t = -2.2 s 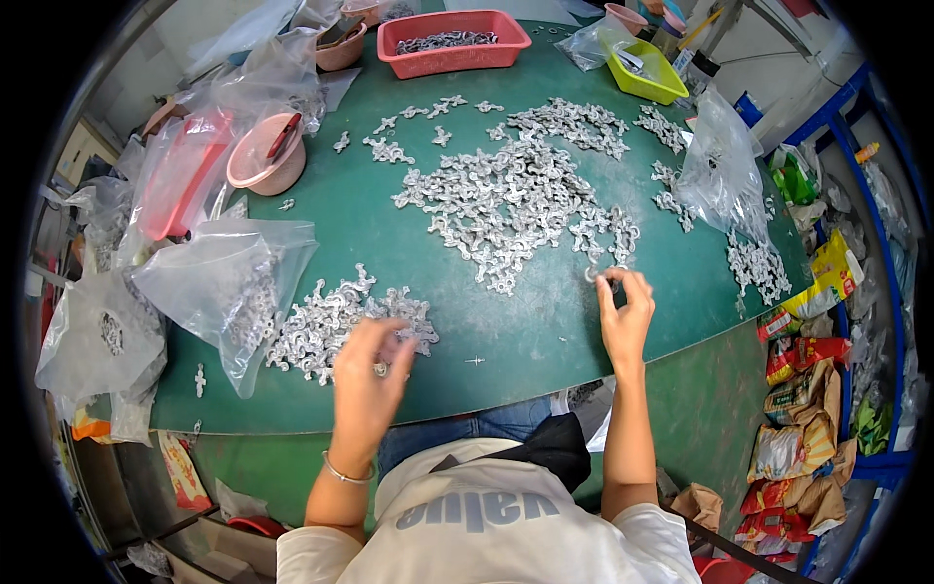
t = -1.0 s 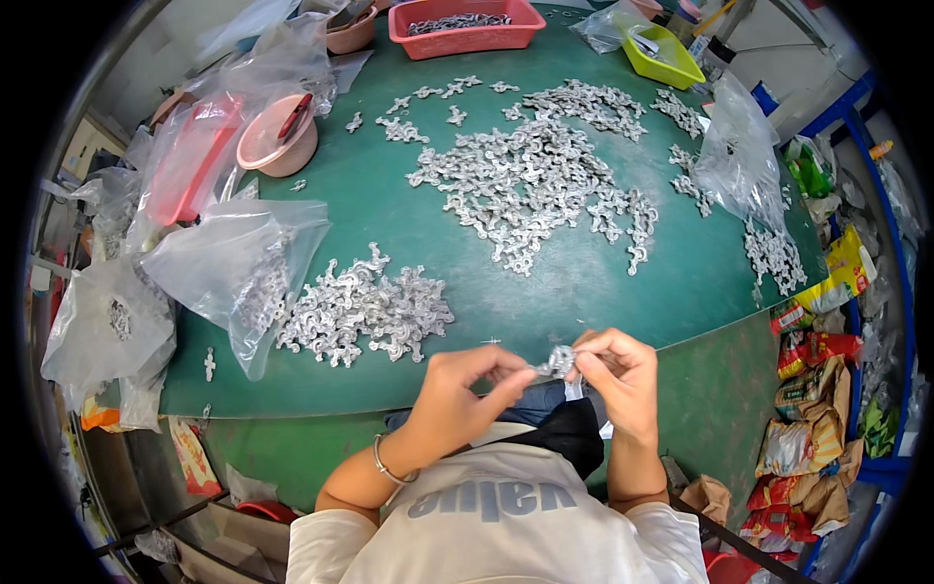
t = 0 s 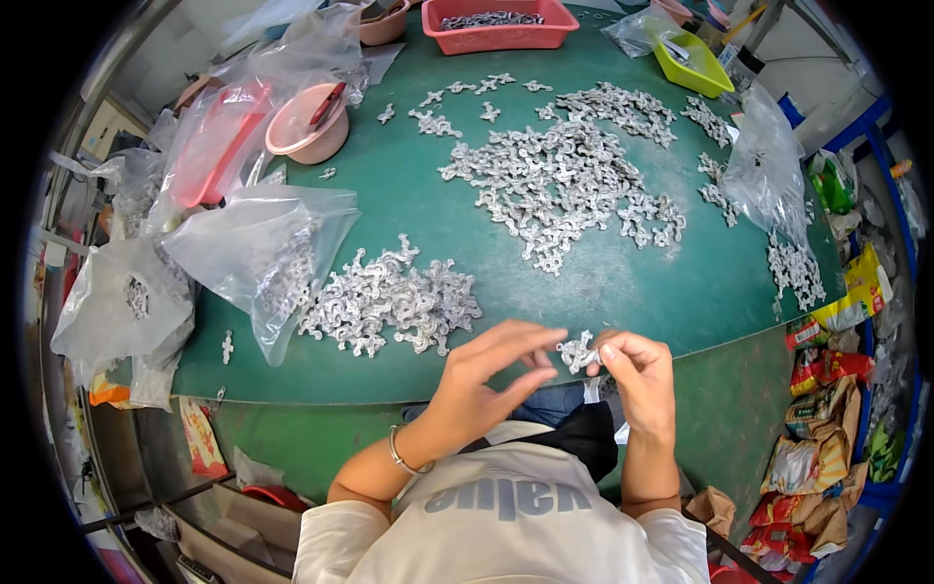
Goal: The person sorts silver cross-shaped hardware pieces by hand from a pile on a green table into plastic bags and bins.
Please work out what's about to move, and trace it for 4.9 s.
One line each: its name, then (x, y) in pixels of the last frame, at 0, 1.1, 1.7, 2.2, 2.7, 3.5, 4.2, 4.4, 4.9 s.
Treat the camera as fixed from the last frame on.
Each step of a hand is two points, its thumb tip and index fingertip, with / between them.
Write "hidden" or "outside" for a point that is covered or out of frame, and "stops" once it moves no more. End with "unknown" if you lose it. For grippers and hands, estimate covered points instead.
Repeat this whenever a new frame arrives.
silver cross-shaped piece: (578, 352) (571, 370) hidden hidden hidden hidden hidden hidden hidden
silver cross-shaped piece: hidden hidden (673, 275) (648, 276) (646, 285) (581, 358) (477, 314) hidden hidden
left hand: (550, 370)/(562, 340) (543, 358)/(552, 363) (413, 304)/(406, 308) (418, 309)/(408, 294) (492, 333)/(489, 317) (553, 370)/(557, 347) (460, 317)/(458, 321) (402, 303)/(398, 301) (444, 314)/(441, 296)
right hand: (600, 349)/(591, 358) (607, 364)/(581, 398) (660, 276)/(670, 267) (674, 256)/(670, 252) (654, 290)/(661, 278) (599, 365)/(592, 341) (649, 277)/(650, 274) (675, 244)/(689, 232) (665, 253)/(676, 241)

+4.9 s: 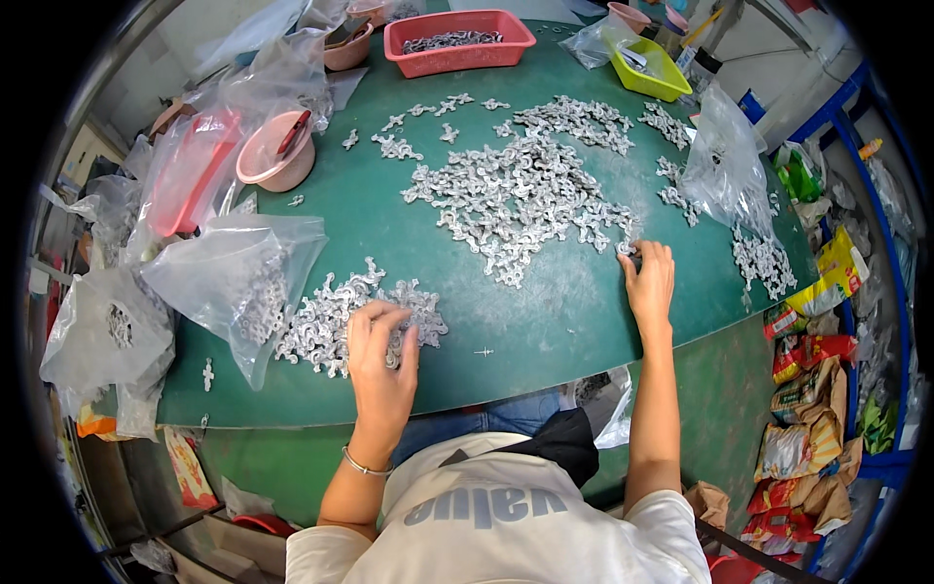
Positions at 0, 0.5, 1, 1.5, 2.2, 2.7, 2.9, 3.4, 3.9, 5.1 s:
silver cross-shaped piece: (628, 248) (522, 344) (526, 361) (535, 368) (538, 383) (540, 384) (544, 387) (556, 398) (557, 397) hidden
left hand: (411, 332)/(406, 315) (512, 369)/(521, 344) (509, 388)/(510, 347) (511, 393)/(517, 369) (505, 390)/(517, 384) (510, 395)/(520, 390) (519, 405)/(525, 402) (540, 435)/(542, 417) (544, 439)/(544, 421) (504, 370)/(525, 361)
right hand: (627, 258)/(637, 244) (546, 347)/(544, 337) (546, 366)/(542, 364) (568, 355)/(574, 342) (560, 373)/(560, 377) (565, 366)/(560, 378) (566, 365)/(566, 379) (566, 365)/(570, 384) (564, 363)/(571, 383) (517, 284)/(528, 274)

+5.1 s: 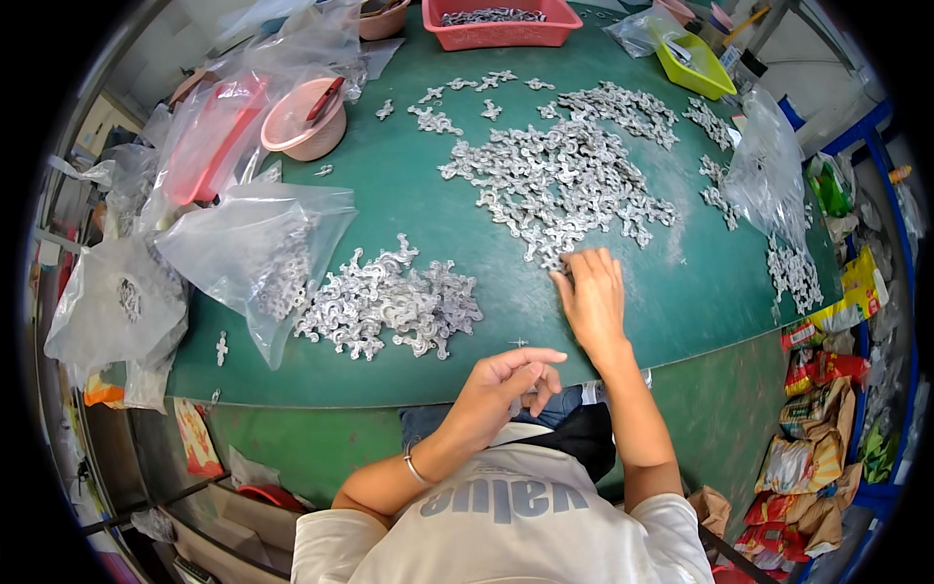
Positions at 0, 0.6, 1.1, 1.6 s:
silver cross-shaped piece: (556, 263) (550, 354) hidden hidden
clear zip bag of silver pieces: (263, 258) (263, 258) (259, 249) (259, 234)
left hand: (540, 364)/(562, 356) (530, 359)/(528, 340) (317, 296)/(306, 291) (263, 252)/(251, 233)
right hand: (557, 274)/(569, 264) (568, 355)/(562, 350) (546, 367)/(538, 358) (546, 364)/(537, 357)

